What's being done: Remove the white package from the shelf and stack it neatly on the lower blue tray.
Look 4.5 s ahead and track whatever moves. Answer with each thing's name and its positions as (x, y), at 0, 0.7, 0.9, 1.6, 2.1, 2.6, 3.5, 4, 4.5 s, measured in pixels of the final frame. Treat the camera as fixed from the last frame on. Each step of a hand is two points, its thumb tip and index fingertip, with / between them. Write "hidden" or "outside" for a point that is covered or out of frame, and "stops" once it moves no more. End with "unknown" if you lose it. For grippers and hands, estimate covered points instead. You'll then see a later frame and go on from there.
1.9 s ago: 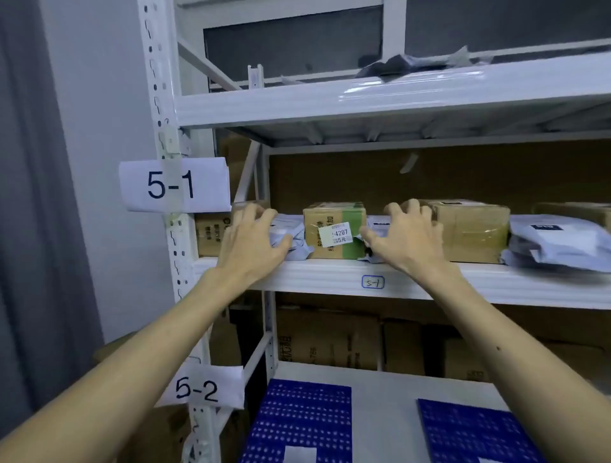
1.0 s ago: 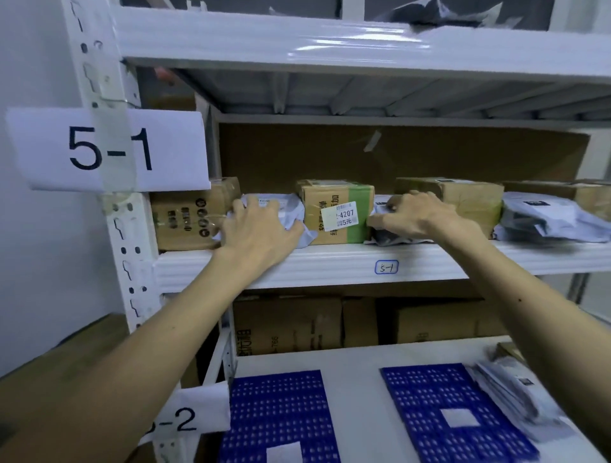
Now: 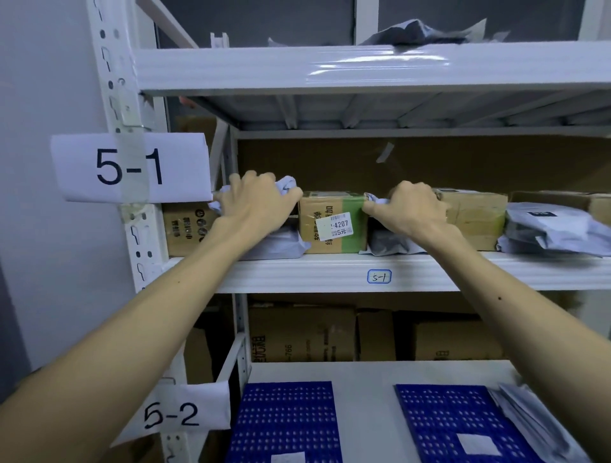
white mailer bag labeled 010: (263, 193) (268, 220) (265, 218) (274, 183) (284, 191) (283, 190) (291, 184) (256, 219) (254, 225)
white mailer bag labeled 231: (396, 203) (393, 215) (393, 215) (399, 193) (395, 218) (392, 203) (391, 179) (355, 215) (348, 215)
left hand: (291, 188)/(271, 196) (298, 229)/(273, 217) (291, 220)/(269, 220) (297, 186)/(284, 184) (308, 187)/(290, 193) (311, 189)/(292, 192) (321, 203)/(303, 184) (288, 252)/(269, 226) (287, 264)/(262, 226)
right hand: (363, 201)/(391, 214) (360, 223)/(390, 235) (357, 220)/(387, 228) (370, 191)/(388, 201) (367, 224)/(390, 221) (354, 200)/(389, 211) (376, 205)/(393, 187) (320, 267)/(357, 226) (315, 269)/(353, 227)

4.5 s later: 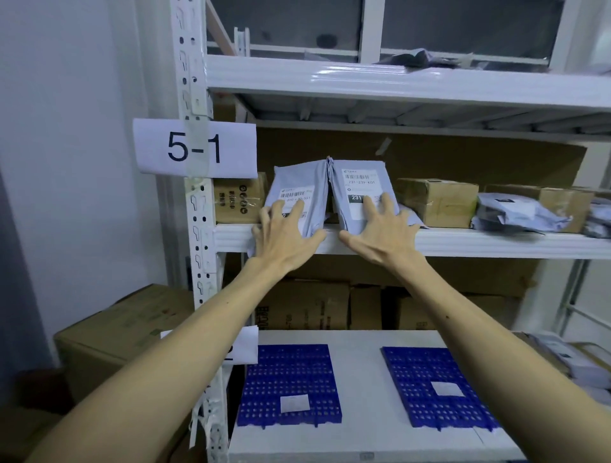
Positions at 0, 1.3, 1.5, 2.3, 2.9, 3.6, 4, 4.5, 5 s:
white mailer bag labeled 010: (296, 198) (255, 287) (259, 334) (288, 356) (264, 362) (268, 364) (272, 362) (271, 370) (271, 370)
white mailer bag labeled 231: (364, 194) (339, 281) (338, 329) (338, 352) (318, 360) (318, 364) (319, 361) (322, 370) (322, 370)
left hand: (320, 227)/(299, 199) (282, 335)/(272, 294) (288, 383)/(276, 340) (308, 381)/(296, 359) (279, 393)/(270, 374) (286, 384)/(271, 379) (294, 383)/(282, 380) (312, 387)/(301, 370) (339, 345)/(325, 318)
right hand: (340, 232)/(367, 203) (316, 344)/(344, 293) (313, 393)/(343, 343) (329, 377)/(342, 356) (304, 374)/(316, 361) (302, 381)/(317, 367) (310, 379)/(321, 367) (329, 376)/(341, 355) (366, 339)/(380, 312)

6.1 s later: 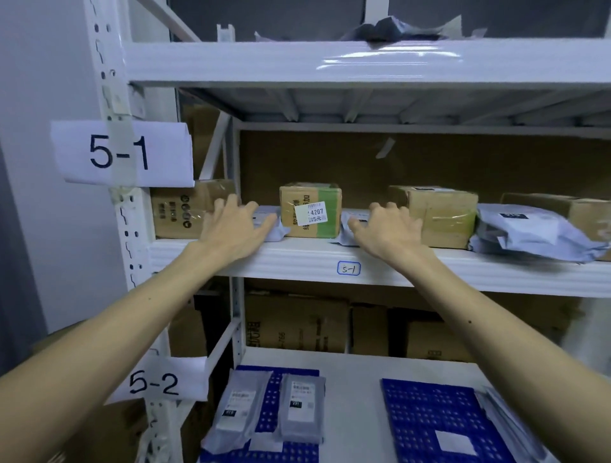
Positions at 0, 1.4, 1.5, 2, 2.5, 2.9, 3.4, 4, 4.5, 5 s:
white mailer bag labeled 010: (263, 223) (258, 211) (257, 210) (255, 219) (253, 214) (252, 183) (264, 182) (171, 293) (172, 386) (260, 372)
crumpled white mailer bag labeled 231: (368, 229) (358, 227) (358, 227) (357, 226) (363, 216) (362, 188) (372, 194) (281, 333) (265, 424) (335, 380)
left hand: (274, 214)/(255, 206) (281, 203)/(259, 194) (280, 200)/(258, 195) (280, 228)/(257, 218) (276, 213)/(257, 215) (276, 175)/(257, 177) (293, 202)/(270, 189) (159, 360)/(155, 313) outside/(154, 408) (283, 408)/(264, 381)
right hand: (352, 217)/(373, 212) (333, 230)/(364, 226) (331, 228)/(365, 222) (333, 223)/(367, 215) (335, 209)/(362, 207) (344, 179)/(365, 185) (353, 196)/(374, 204) (269, 351)/(310, 318) (250, 441)/(289, 409) (324, 391)/(343, 374)

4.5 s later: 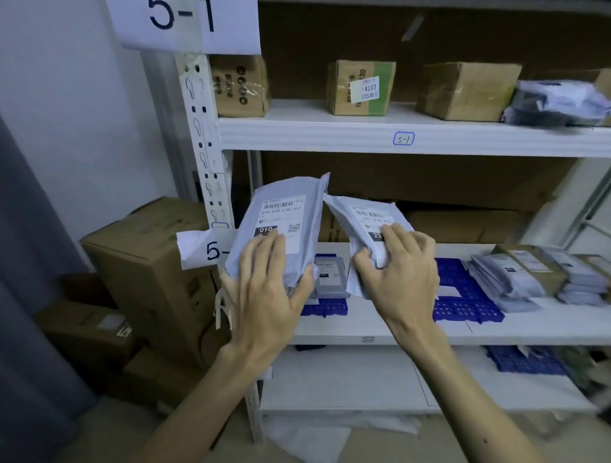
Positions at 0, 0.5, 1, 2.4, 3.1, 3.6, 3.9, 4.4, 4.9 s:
white mailer bag labeled 010: (280, 229) (317, 237) (301, 247) (279, 267) (349, 268) stops
crumpled white mailer bag labeled 231: (372, 237) (382, 235) (357, 249) (328, 261) (332, 262) (339, 263) (339, 263) hidden hidden
left hand: (309, 262)/(281, 237) (346, 255)/(324, 242) (323, 254)/(305, 252) (297, 283)/(283, 282) (312, 285)/(303, 285) (340, 275)/(330, 263) (364, 279)/(352, 265) (495, 219)/(474, 197) outside
right hand: (365, 246)/(380, 233) (374, 244)/(384, 234) (347, 252)/(355, 250) (318, 270)/(328, 266) (334, 279)/(337, 271) (361, 265)/(368, 254) (395, 264)/(404, 252) (549, 202)/(547, 186) outside

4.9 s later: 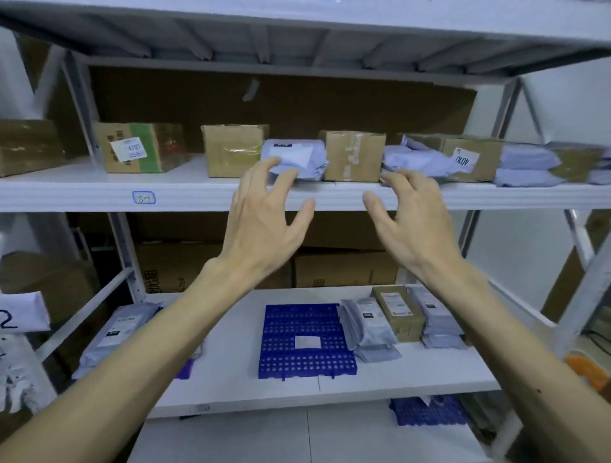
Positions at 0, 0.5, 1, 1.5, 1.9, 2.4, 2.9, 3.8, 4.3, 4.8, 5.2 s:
puffy white mailer bag: (294, 156) (294, 156) (302, 152) (300, 154) (298, 154) (297, 155) (296, 142) (292, 123) (201, 172) (108, 268) (93, 344)
white mailer bag with bent corner: (418, 158) (418, 158) (410, 151) (408, 154) (404, 153) (404, 153) (407, 136) (407, 119) (344, 167) (259, 268) (251, 322)
left hand: (309, 199)/(296, 175) (330, 125)/(316, 110) (335, 141)/(318, 127) (326, 150)/(309, 143) (325, 154)/(309, 144) (322, 156)/(305, 150) (321, 138)/(303, 132) (316, 133)/(296, 111) (222, 195)/(203, 163) (130, 305)/(116, 261) (111, 380)/(96, 338)
right hand: (370, 190)/(381, 173) (399, 125)/(410, 113) (386, 135)/(408, 141) (379, 153)/(403, 157) (380, 158)/(394, 148) (383, 158)/(394, 168) (395, 138)/(404, 148) (394, 135)/(403, 120) (322, 198)/(344, 171) (229, 323)/(261, 279) (225, 375)/(254, 333)

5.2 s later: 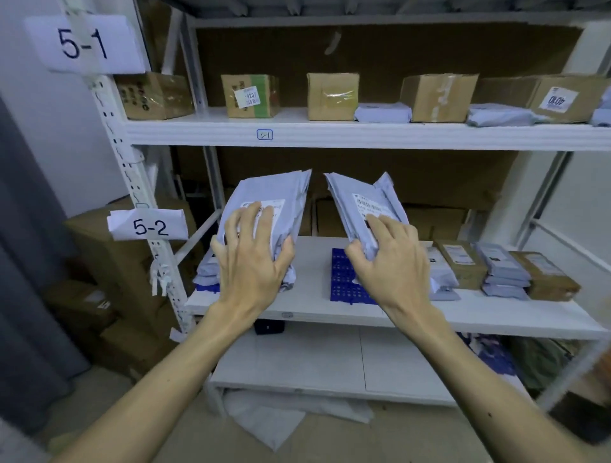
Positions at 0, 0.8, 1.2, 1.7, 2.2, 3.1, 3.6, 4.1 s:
puffy white mailer bag: (267, 218) (246, 254) (246, 264) (228, 273) (231, 281) (231, 285) (231, 273) (231, 273)
white mailer bag with bent corner: (369, 212) (303, 248) (291, 250) (278, 248) (273, 255) stops
left hand: (286, 235)/(268, 215) (229, 246)/(220, 238) (232, 247)/(224, 237) (229, 244)/(222, 239) (229, 252)/(223, 245) (230, 264)/(222, 254) (239, 256)/(232, 250) (251, 246)/(247, 244)
right hand: (356, 240)/(369, 222) (272, 253)/(285, 245) (261, 248)/(274, 243) (256, 244)/(266, 241) (248, 247)/(259, 243) (248, 252)/(259, 251) (261, 249)/(268, 245) (276, 246)/(292, 242)

